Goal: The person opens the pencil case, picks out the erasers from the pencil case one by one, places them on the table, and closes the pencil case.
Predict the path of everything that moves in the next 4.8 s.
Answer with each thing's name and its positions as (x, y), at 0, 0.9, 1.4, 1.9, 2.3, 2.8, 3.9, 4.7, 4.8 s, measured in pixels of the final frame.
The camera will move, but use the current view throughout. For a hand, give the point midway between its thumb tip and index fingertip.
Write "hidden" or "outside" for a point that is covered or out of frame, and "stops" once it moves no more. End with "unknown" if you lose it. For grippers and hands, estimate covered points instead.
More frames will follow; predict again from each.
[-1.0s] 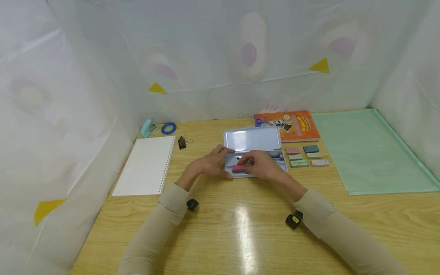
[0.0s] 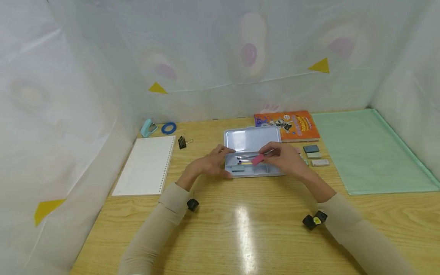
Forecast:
bright pink eraser: (258, 160) (302, 168) stops
gray-blue eraser: (238, 170) (238, 170) (238, 170) (238, 170) (238, 170) (238, 170) (242, 168) (253, 162) (264, 159)
right hand: (263, 157) (309, 166) (314, 165) (293, 161) (254, 168) (239, 174) (245, 165) (259, 160) (271, 157)

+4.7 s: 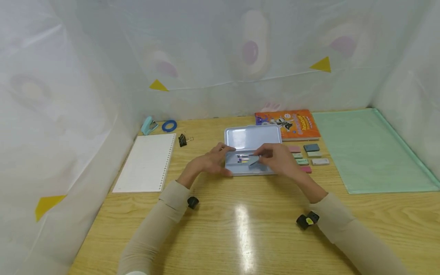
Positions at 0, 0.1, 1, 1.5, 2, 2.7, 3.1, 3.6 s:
gray-blue eraser: (254, 160) (264, 157) (322, 166) (322, 168) stops
light blue pencil case: (255, 150) (255, 150) (255, 150) (255, 150) (255, 150) (256, 150) (256, 153) (255, 161)
right hand: (260, 158) (272, 156) (330, 164) (330, 166) (329, 149) (286, 121) (279, 126) (255, 160)

